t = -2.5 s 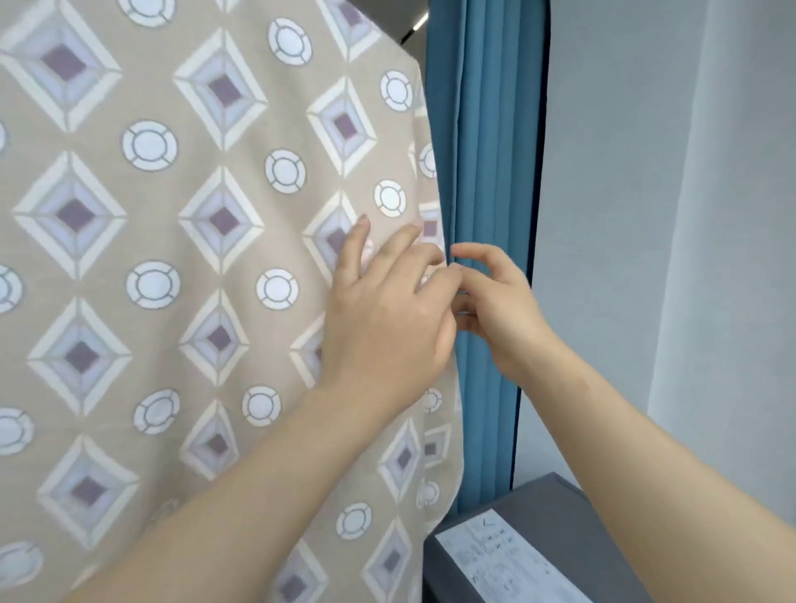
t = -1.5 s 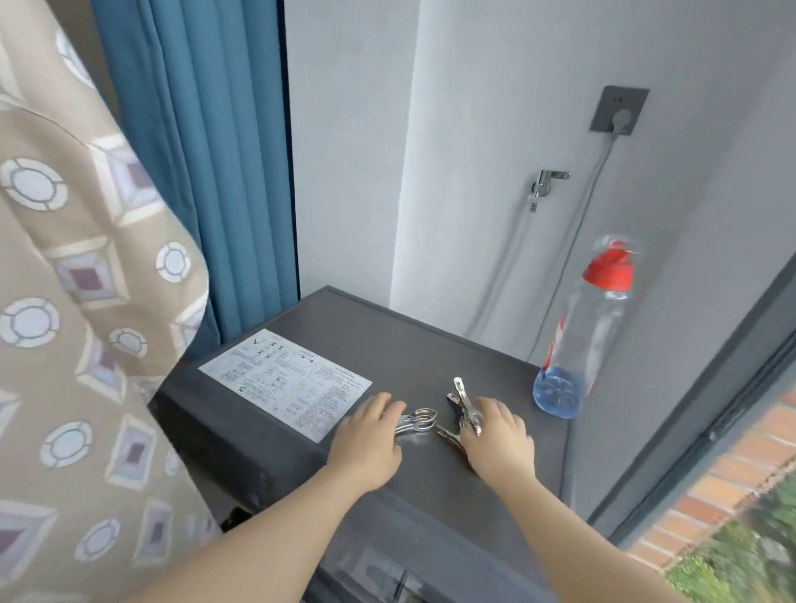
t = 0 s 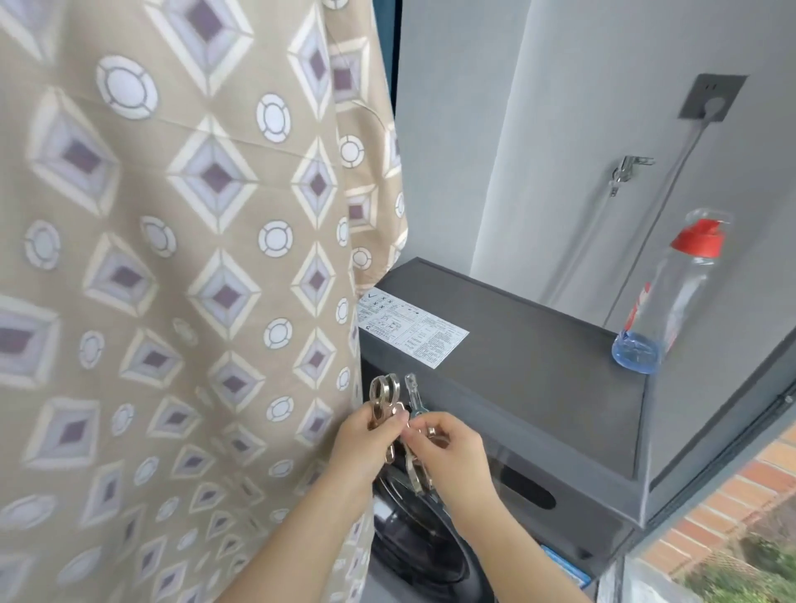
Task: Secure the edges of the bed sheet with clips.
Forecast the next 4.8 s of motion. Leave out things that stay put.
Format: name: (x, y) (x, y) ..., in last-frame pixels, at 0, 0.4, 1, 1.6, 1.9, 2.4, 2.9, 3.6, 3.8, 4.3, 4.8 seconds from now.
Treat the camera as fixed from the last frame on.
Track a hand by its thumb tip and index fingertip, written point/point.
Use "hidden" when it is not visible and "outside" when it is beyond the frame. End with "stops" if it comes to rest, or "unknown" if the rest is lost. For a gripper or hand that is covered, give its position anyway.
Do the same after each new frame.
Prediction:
metal clothes clip: (418, 404) (384, 412) (341, 444) (303, 219) (255, 10) outside outside outside outside outside outside
metal clothes clip: (415, 466) (373, 475) (316, 482) (242, 314) (178, 167) outside outside hidden hidden hidden hidden
metal clothes clip: (384, 400) (331, 413) (305, 402) (203, 167) outside hidden hidden hidden hidden hidden hidden
left hand: (408, 411)/(408, 411) (362, 417)/(365, 412) (336, 404)/(337, 394) (268, 181)/(269, 161) outside outside unknown
right hand: (405, 426)/(405, 429) (396, 442)/(390, 420) (329, 464)/(345, 436) (276, 209)/(286, 147) outside outside outside outside outside outside outside

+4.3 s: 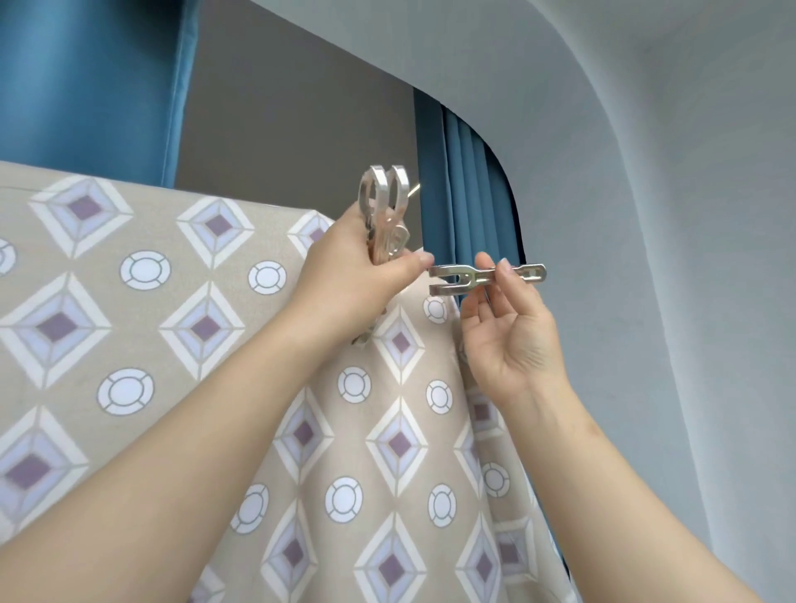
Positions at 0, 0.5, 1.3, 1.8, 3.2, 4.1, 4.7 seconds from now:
metal clothes clip: (486, 276) (470, 279) (479, 318) (458, 310) (451, 301) stops
metal clothes clip: hidden hidden hidden hidden (326, 347) (333, 287) (291, 318)
metal clothes clip: (386, 216) (400, 238) (417, 236) (386, 235) (289, 234) (209, 212) (177, 265)
left hand: (428, 249)/(416, 232) (433, 271)/(427, 264) (416, 265)/(406, 271) (353, 270)/(358, 248) (344, 236)/(335, 258) (274, 214)/(265, 212) (197, 212)/(197, 202)
right hand: (485, 262)/(500, 264) (502, 256)/(488, 265) (512, 316)/(522, 324) (484, 309)/(494, 317) (355, 283)/(354, 305) (301, 292)/(308, 262) (300, 212)/(259, 252)

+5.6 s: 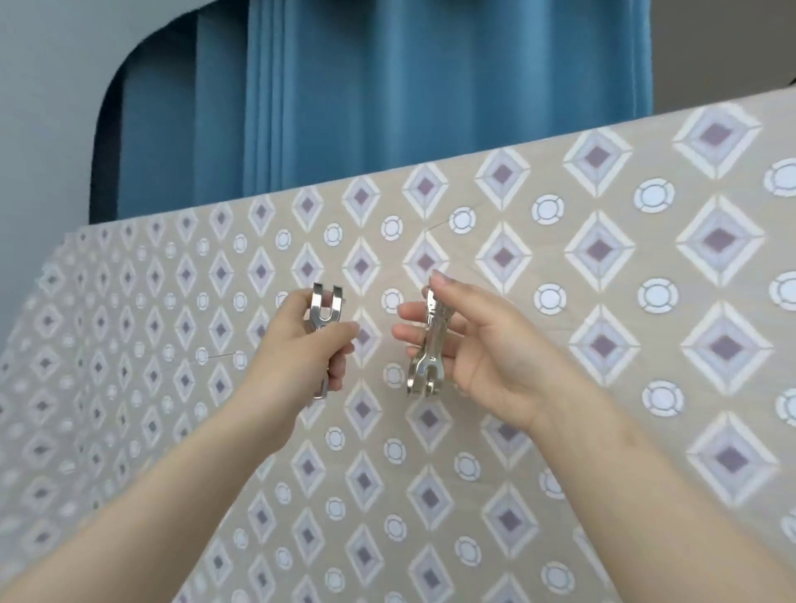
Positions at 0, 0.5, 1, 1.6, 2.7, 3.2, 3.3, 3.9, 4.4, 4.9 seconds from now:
metal clothes clip: (430, 342) (184, 327) (35, 315) outside outside outside (4, 246) (17, 228) (43, 237) (37, 236)
metal clothes clip: (323, 329) (72, 320) outside outside outside outside (2, 256) (17, 236) (39, 235) (10, 246)
left hand: (354, 321)/(348, 300) (115, 311)/(101, 271) (18, 295)/(2, 296) outside/(1, 281) (10, 238)/(17, 248) (14, 232)/(12, 237) (17, 230)/(15, 235) (34, 208)/(30, 213) (64, 219)/(68, 222) outside/(1, 224)
right hand: (422, 281)/(425, 292) (165, 261)/(170, 285) (15, 330)/(26, 319) outside (82, 227)/(106, 231) (79, 223)/(104, 229) (81, 220)/(102, 230) (99, 221)/(102, 216) (100, 222)/(101, 211) (11, 255)/(15, 264)

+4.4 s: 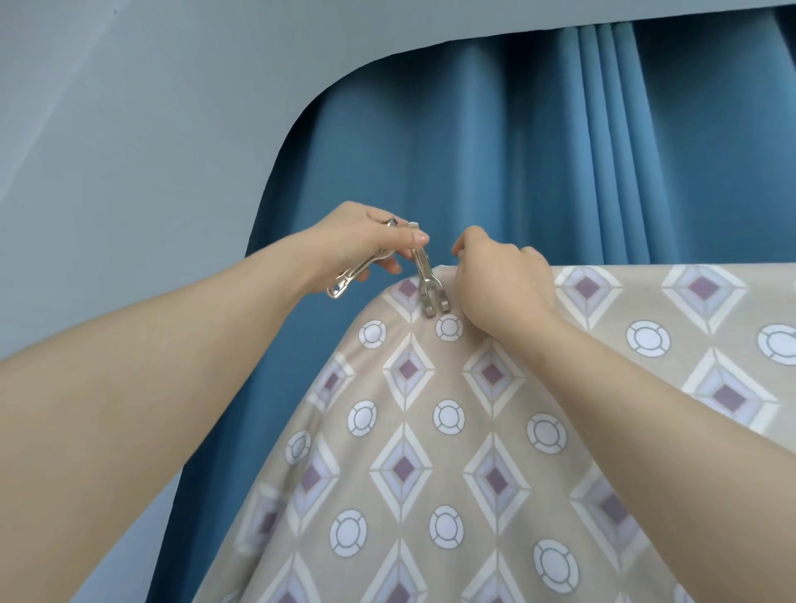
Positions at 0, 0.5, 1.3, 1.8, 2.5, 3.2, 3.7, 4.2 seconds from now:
metal clothes clip: (361, 265) (350, 278) (433, 266) (347, 329) (291, 371) (333, 361) (334, 370) (321, 366)
left hand: (429, 240)/(426, 248) (320, 201)/(342, 223) (412, 286)/(411, 291) (349, 331)/(329, 337) (278, 351)/(265, 368) (313, 343)/(304, 358) (300, 364)/(310, 377) (306, 353)/(271, 307)
right hand: (481, 258)/(463, 240) (375, 301)/(369, 328) (401, 262)/(424, 262) (464, 262)/(447, 262) (430, 275)/(439, 270) (434, 267)/(472, 278) (437, 268)/(475, 281) (434, 324)/(435, 294)

